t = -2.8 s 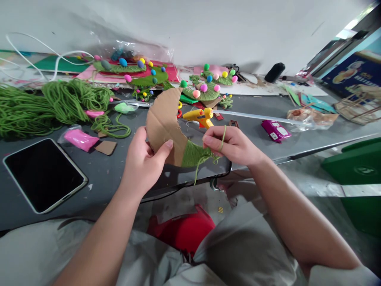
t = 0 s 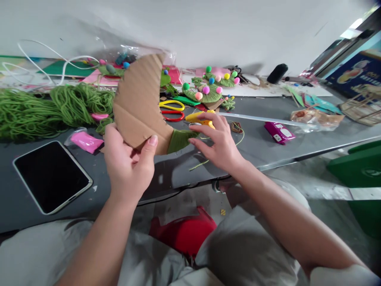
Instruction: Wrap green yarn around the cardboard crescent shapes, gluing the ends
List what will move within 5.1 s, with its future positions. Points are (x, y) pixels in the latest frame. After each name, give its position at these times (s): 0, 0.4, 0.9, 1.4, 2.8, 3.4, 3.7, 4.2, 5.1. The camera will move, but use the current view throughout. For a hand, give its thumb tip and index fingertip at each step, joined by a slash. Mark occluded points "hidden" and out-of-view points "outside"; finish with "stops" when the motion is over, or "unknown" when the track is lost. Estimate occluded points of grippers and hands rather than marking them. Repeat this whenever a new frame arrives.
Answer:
cardboard crescent partly wrapped in green yarn: (146, 121) (175, 131) (160, 128) (156, 128) (181, 158) (173, 150) (159, 132) (161, 135) (179, 153)
green yarn strand: (237, 143) (205, 162) (199, 163) (236, 139) hidden (220, 159) (227, 152) (229, 162) (219, 161)
left hand: (162, 142)/(138, 131) (173, 152)/(161, 141) (170, 144)/(157, 138) (173, 142)/(159, 132) (171, 145)/(168, 137) (174, 146)/(164, 136) (169, 139)/(154, 132) (158, 131)/(144, 129) (171, 142)/(165, 132)
right hand: (194, 139)/(191, 129) (198, 128)/(198, 132) (188, 136)/(192, 143) (187, 148)/(187, 154) unknown

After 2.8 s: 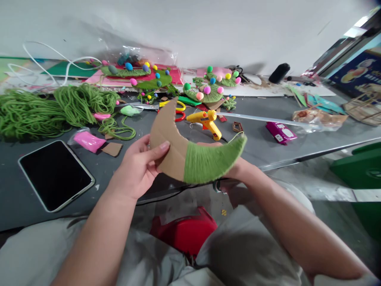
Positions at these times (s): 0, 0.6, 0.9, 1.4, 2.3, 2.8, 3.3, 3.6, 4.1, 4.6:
cardboard crescent partly wrapped in green yarn: (182, 157) (174, 150) (160, 132) (162, 135) (180, 152) (183, 152) (163, 132) (154, 128) (164, 135) (172, 141)
green yarn strand: hidden (221, 159) (227, 152) (230, 162) (219, 160) (214, 160) (198, 152) (217, 150) (182, 157) hidden
left hand: (172, 145)/(169, 136) (175, 146)/(165, 136) (170, 139)/(155, 131) (160, 131)/(146, 128) (172, 141)/(166, 132) (186, 149)/(177, 139) (175, 137)/(159, 131) (168, 135)/(150, 129) (160, 130)/(148, 127) (163, 134)/(155, 130)

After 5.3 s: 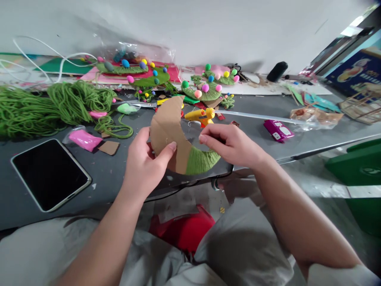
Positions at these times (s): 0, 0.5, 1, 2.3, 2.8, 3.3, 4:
cardboard crescent partly wrapped in green yarn: (176, 147) (156, 125) (148, 124) (173, 141) (171, 140) (176, 146) (168, 138)
green yarn strand: hidden (214, 137) (209, 142) (221, 128) (217, 127) (205, 135) (190, 147)
left hand: (178, 143)/(168, 131) (169, 135)/(152, 126) (162, 131)/(143, 127) (155, 134)/(153, 128) (150, 135)/(152, 124) (159, 138)/(158, 130) (175, 144)/(161, 136)
right hand: (201, 139)/(203, 146) (194, 157)/(183, 151) (189, 160)/(180, 161) (195, 144)/(194, 144) (203, 155)/(197, 155) unknown

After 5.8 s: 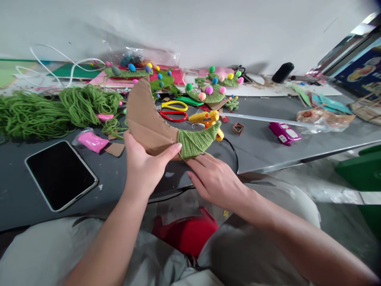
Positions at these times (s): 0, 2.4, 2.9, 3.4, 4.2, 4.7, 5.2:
cardboard crescent partly wrapped in green yarn: (160, 133) hidden (167, 137) (173, 136) (183, 132) (174, 126) (151, 115)
green yarn strand: (182, 155) (211, 154) (201, 155) (216, 154) (204, 145) (219, 146) (211, 143)
right hand: (192, 173)/(187, 167) (267, 134)/(267, 144) (220, 159)/(216, 161) (220, 149)/(219, 148) (206, 154)/(207, 153) (224, 136)/(220, 146) (225, 140)/(221, 139)

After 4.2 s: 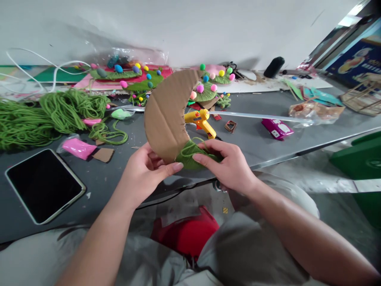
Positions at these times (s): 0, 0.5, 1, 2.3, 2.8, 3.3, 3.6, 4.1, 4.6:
cardboard crescent partly wrapped in green yarn: (170, 133) (160, 128) (133, 118) (73, 112) (65, 111) (78, 112) (132, 124) (171, 146) (166, 152)
green yarn strand: (193, 146) (207, 146) (199, 144) (201, 149) (213, 128) (207, 146) (207, 146) (238, 137) (219, 144)
left hand: (184, 164)/(172, 146) (175, 161)/(166, 148) (159, 155)/(150, 143) (118, 141)/(99, 132) (114, 140)/(93, 127) (123, 140)/(106, 133) (160, 149)/(148, 142) (176, 180)/(173, 163) (174, 194)/(170, 180)
right hand: (195, 155)/(196, 154) (211, 136)/(209, 146) (214, 140)/(210, 139) (231, 148)/(226, 148) (268, 125)/(267, 122) (267, 129)/(261, 130) (203, 168)/(197, 149) (193, 160)/(188, 157) (190, 182)/(185, 179)

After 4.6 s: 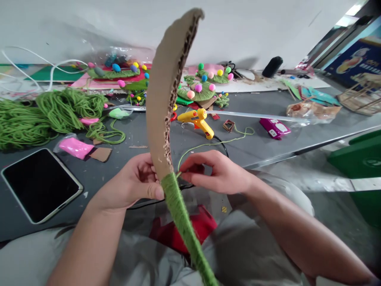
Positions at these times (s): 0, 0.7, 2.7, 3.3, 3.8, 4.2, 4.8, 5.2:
cardboard crescent partly wrapped in green yarn: (162, 151) (179, 152) (131, 138) (127, 147) (114, 138) (159, 147) (128, 138) (136, 137)
green yarn strand: (214, 144) (240, 134) (187, 139) (203, 134) (180, 154) (185, 152) (178, 158) (183, 150)
left hand: (170, 193)/(166, 179) (173, 188)/(176, 168) (147, 143)/(134, 136) (140, 146)/(133, 137) (134, 137)/(123, 131) (157, 150)/(157, 149) (142, 140)/(130, 134) (132, 133)/(122, 124)
right hand: (186, 181)/(181, 179) (196, 167)/(197, 170) (199, 150)/(196, 152) (203, 151)/(201, 153) (186, 170)/(187, 178) (201, 137)/(191, 140) (188, 172)/(179, 177) (186, 158)/(180, 164)

